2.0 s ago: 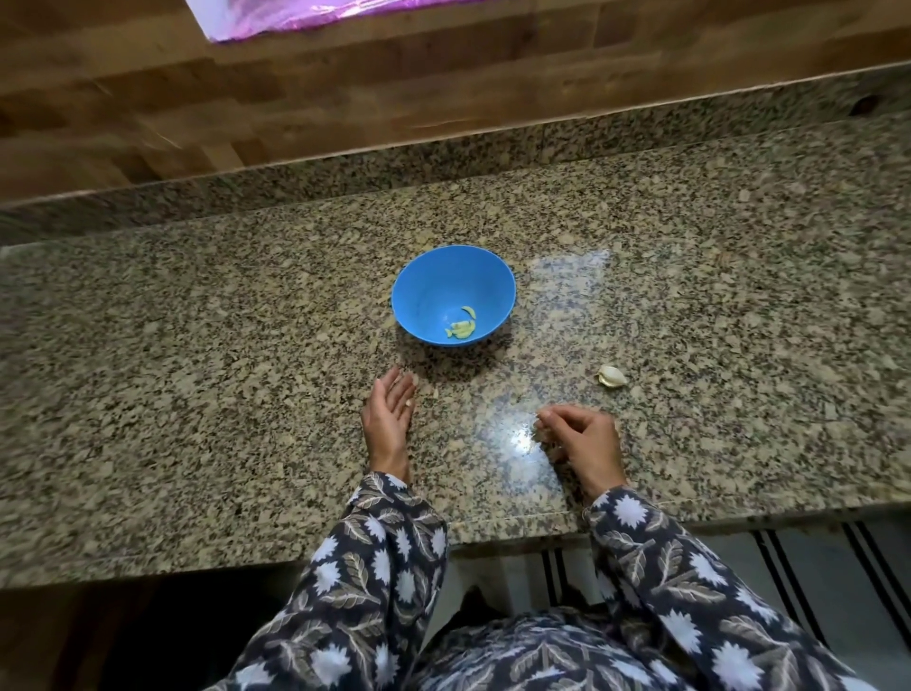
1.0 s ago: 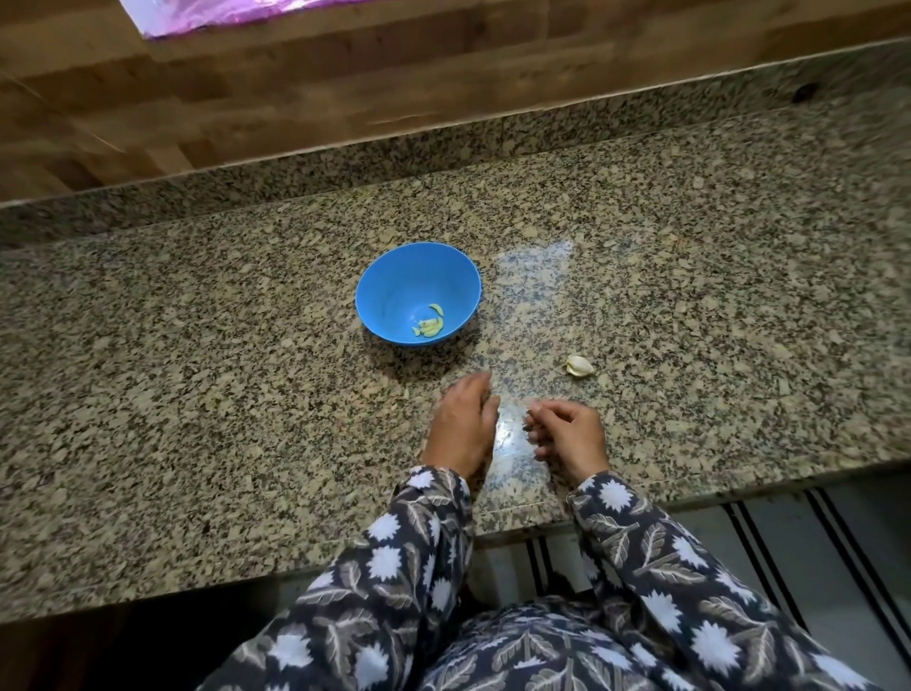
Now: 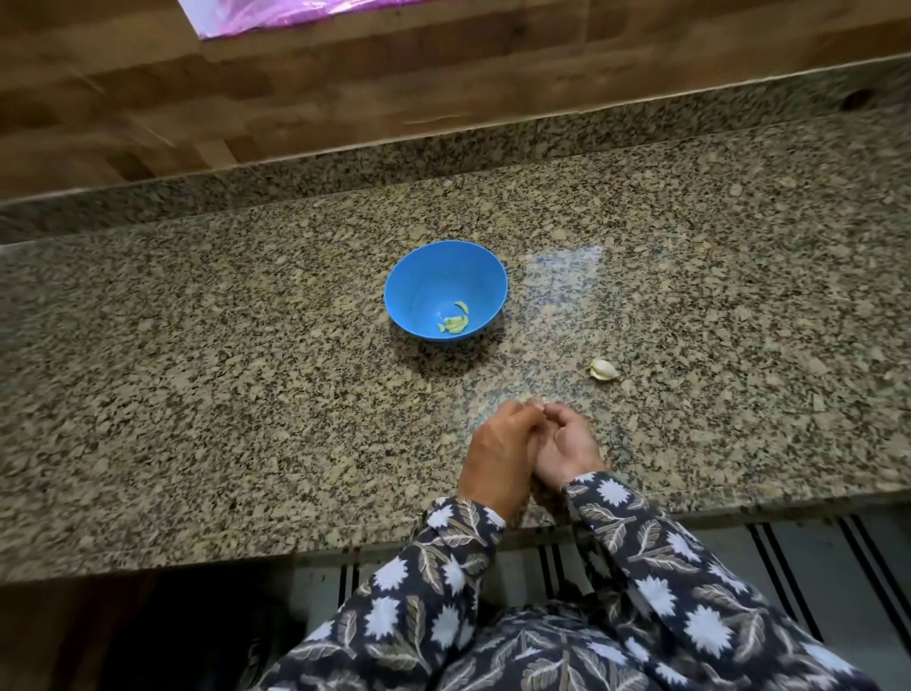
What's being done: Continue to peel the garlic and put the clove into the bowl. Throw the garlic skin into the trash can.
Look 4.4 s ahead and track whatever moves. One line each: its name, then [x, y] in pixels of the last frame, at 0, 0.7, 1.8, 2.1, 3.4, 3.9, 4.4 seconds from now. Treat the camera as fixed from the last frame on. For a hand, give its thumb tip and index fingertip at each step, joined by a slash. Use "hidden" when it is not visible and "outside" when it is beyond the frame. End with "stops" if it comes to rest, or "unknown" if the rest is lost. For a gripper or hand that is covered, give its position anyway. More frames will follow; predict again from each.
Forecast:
bits of garlic skin: hidden [552, 411] [637, 451] [573, 455] outside hidden hidden
left hand: [542, 422]/[550, 413] [546, 418]/[546, 410] [572, 441]/[577, 412] [458, 485]/[463, 456] outside outside [127, 688]/[120, 681]
right hand: [537, 403]/[537, 405] [535, 400]/[539, 400] [639, 402]/[627, 400] [566, 406]/[553, 412] outside [204, 681]/outside [143, 645]/[157, 672]

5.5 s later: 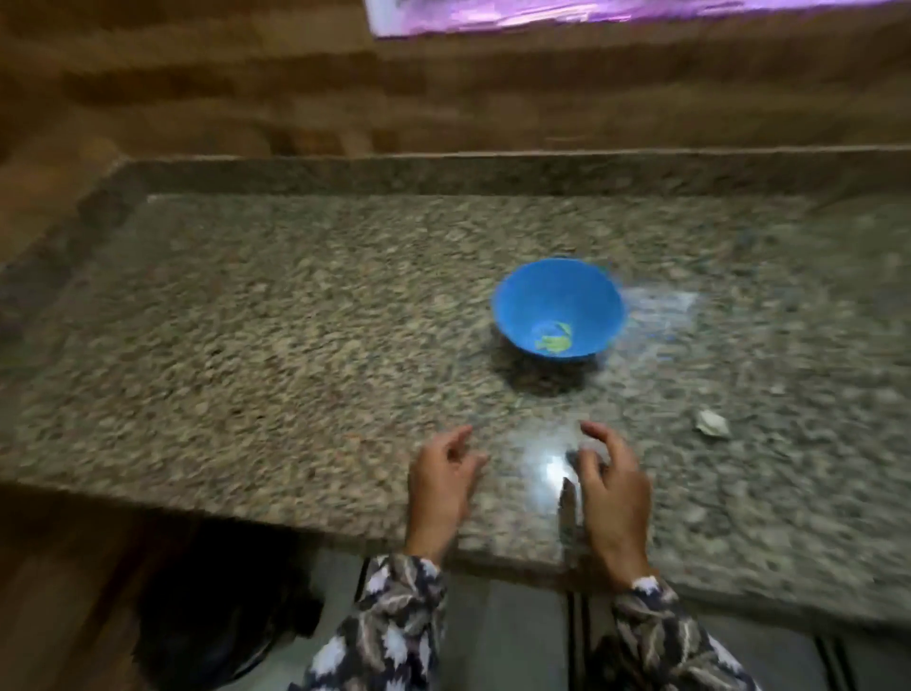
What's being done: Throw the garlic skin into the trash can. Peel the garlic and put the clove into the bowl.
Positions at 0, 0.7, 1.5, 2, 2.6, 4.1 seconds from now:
garlic bulb: [712, 423] [712, 424] [699, 427] [658, 423] [662, 429] [732, 420]
left hand: [482, 457]/[474, 430] [532, 407]/[533, 402] [566, 313]/[564, 303] [655, 427]/[654, 418] [651, 430]/[649, 419] [635, 416]/[632, 416]
right hand: [583, 446]/[578, 425] [703, 416]/[697, 400] [687, 431]/[695, 410] [661, 424]/[657, 407] [663, 426]/[656, 411] [727, 422]/[729, 406]

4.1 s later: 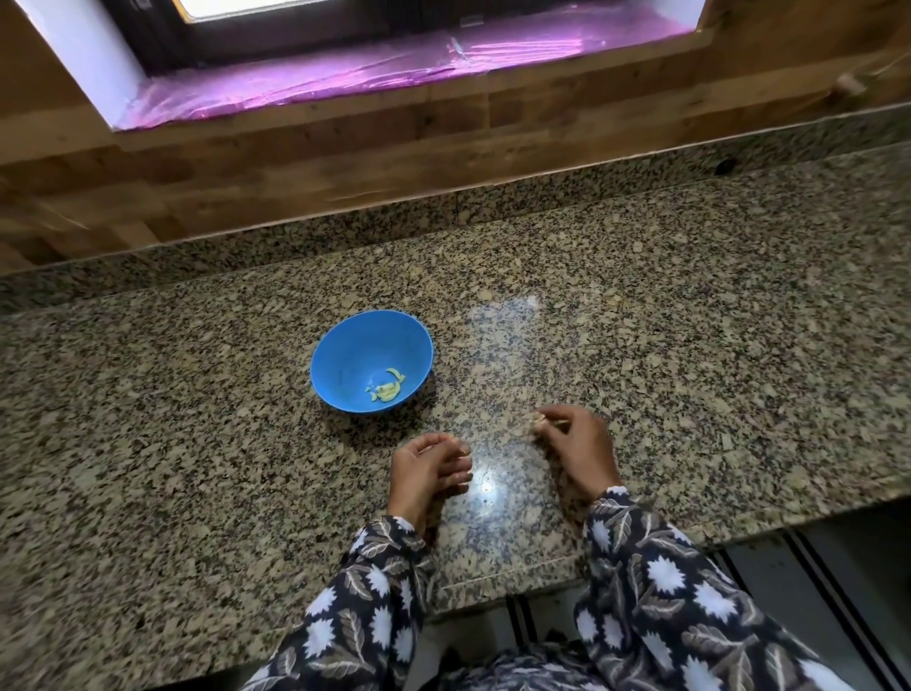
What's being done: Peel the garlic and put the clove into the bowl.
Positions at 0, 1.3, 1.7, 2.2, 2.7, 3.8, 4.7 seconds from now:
garlic bulb: [539, 420] [596, 410] stops
garlic clove: hidden hidden [461, 467] [468, 461] [461, 455] [474, 443] [424, 447]
left hand: [459, 443]/[459, 444] [446, 461]/[452, 463] [460, 457]/[449, 461] [457, 456]/[458, 459] [453, 452]/[459, 464] [463, 458]/[459, 457] [426, 455]/[420, 444]
right hand: [537, 423]/[538, 407] [470, 481]/[476, 432] [473, 471]/[470, 434] [468, 465]/[461, 460] [463, 450]/[458, 456] [475, 442]/[470, 444] [480, 467]/[476, 470]

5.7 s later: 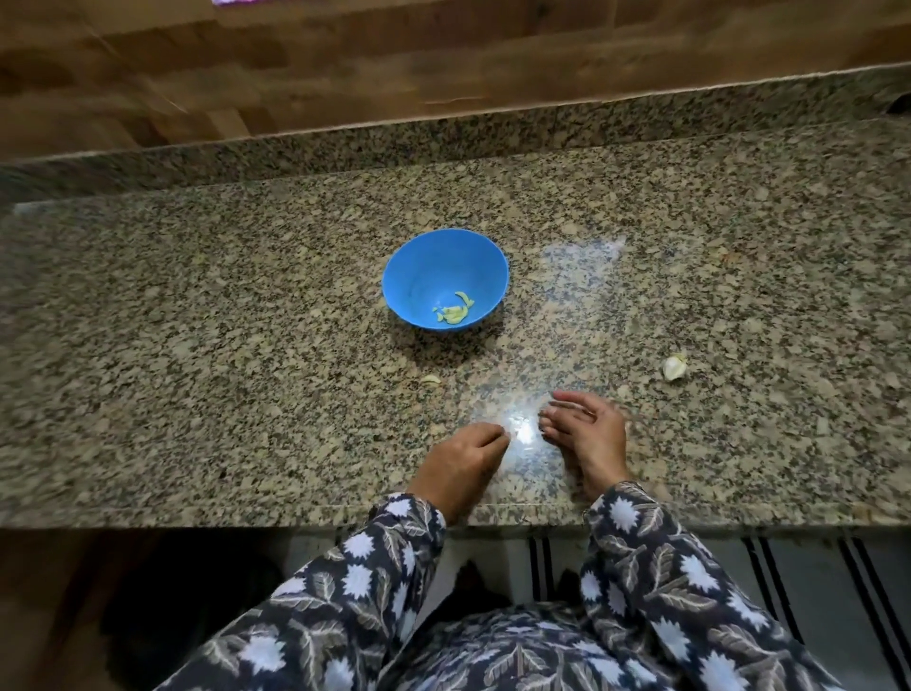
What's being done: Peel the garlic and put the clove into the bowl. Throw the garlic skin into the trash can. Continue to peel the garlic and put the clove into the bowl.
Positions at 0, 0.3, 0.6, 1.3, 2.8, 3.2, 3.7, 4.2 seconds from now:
bits of garlic skin: hidden hidden [291, 486] outside hidden hidden hidden hidden
left hand: [495, 462]/[506, 440] [421, 460]/[427, 445] [306, 491]/[310, 477] outside [123, 667]/[129, 660] [65, 685]/[85, 667] [8, 635]/[19, 612] [417, 429]/[421, 408]
right hand: [548, 411]/[548, 399] [467, 419]/[463, 414] [353, 466]/[347, 466] outside [132, 621]/[161, 606] [78, 637]/[90, 637] [72, 600]/[66, 601] [545, 447]/[542, 435]

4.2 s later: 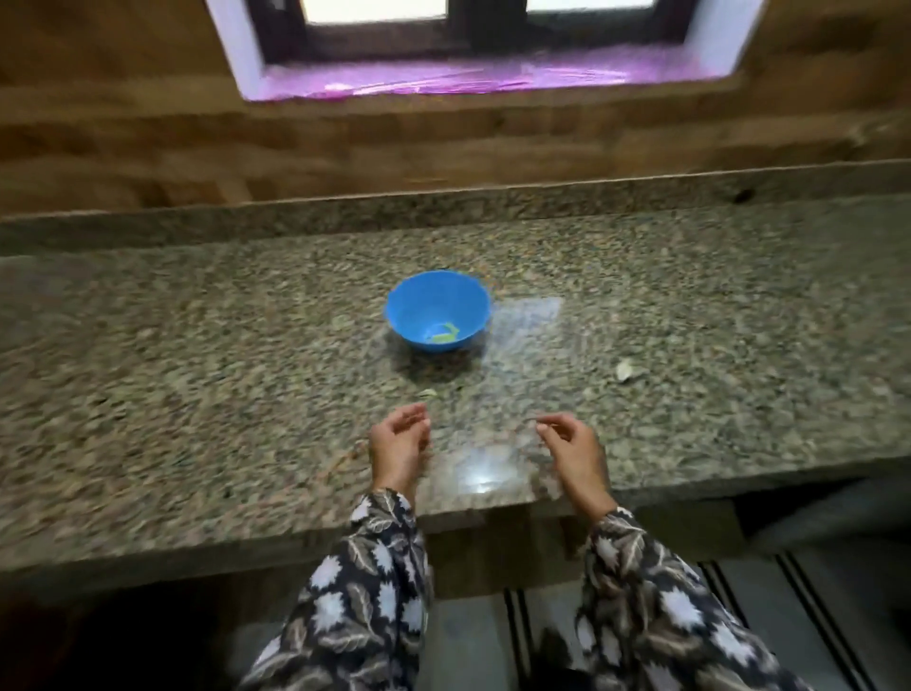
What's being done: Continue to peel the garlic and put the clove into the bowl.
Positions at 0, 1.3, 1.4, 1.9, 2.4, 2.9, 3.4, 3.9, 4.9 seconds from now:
garlic bulb: [625, 370] [543, 375] [536, 375] [536, 370] [541, 363] [599, 387] stops
left hand: [427, 426]/[427, 409] [546, 381]/[545, 367] [538, 378]/[538, 367] [535, 371]/[531, 358] [506, 370]/[511, 371] [489, 383]/[491, 385] [497, 390]/[499, 390] [509, 383]/[510, 379] [503, 388]/[483, 371]
right hand: [538, 428]/[533, 422] [547, 368]/[540, 367] [544, 369]/[534, 363] [538, 367]/[534, 361] [540, 362]/[538, 362] [538, 390]/[546, 358] [513, 413]/[516, 380] [515, 389]/[508, 396] [521, 379]/[518, 389]

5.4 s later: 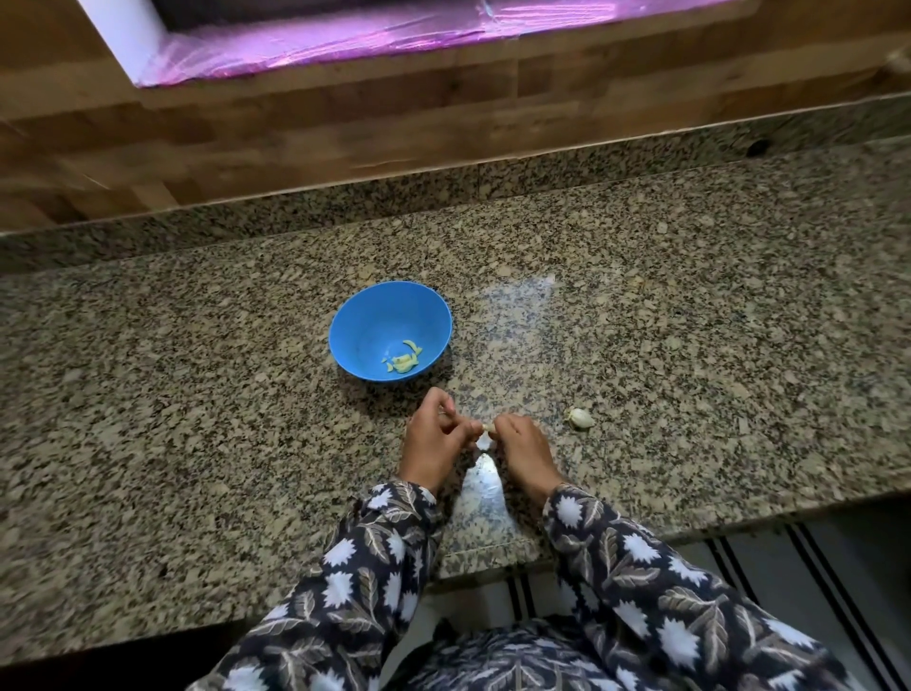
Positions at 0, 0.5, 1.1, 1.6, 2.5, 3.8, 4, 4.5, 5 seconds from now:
garlic clove: [485, 426] [485, 424] [478, 422] [481, 428] [492, 421] [408, 435] [408, 435] [408, 435] hidden
bits of garlic skin: hidden hidden hidden hidden [488, 443] hidden hidden hidden [189, 656]
left hand: [478, 422]/[455, 413] [475, 423]/[453, 413] [473, 424]/[446, 411] [472, 426]/[451, 410] [475, 432]/[460, 412] [510, 457]/[521, 430] [471, 480]/[486, 449] [443, 501]/[451, 489] [195, 665]/[184, 656]
right hand: [493, 417]/[496, 441] [489, 418]/[500, 443] [500, 430]/[501, 437] [489, 427]/[484, 431] [499, 423]/[495, 424] [535, 446]/[534, 418] [524, 453]/[521, 427] [521, 456]/[518, 431] [309, 583]/[275, 572]

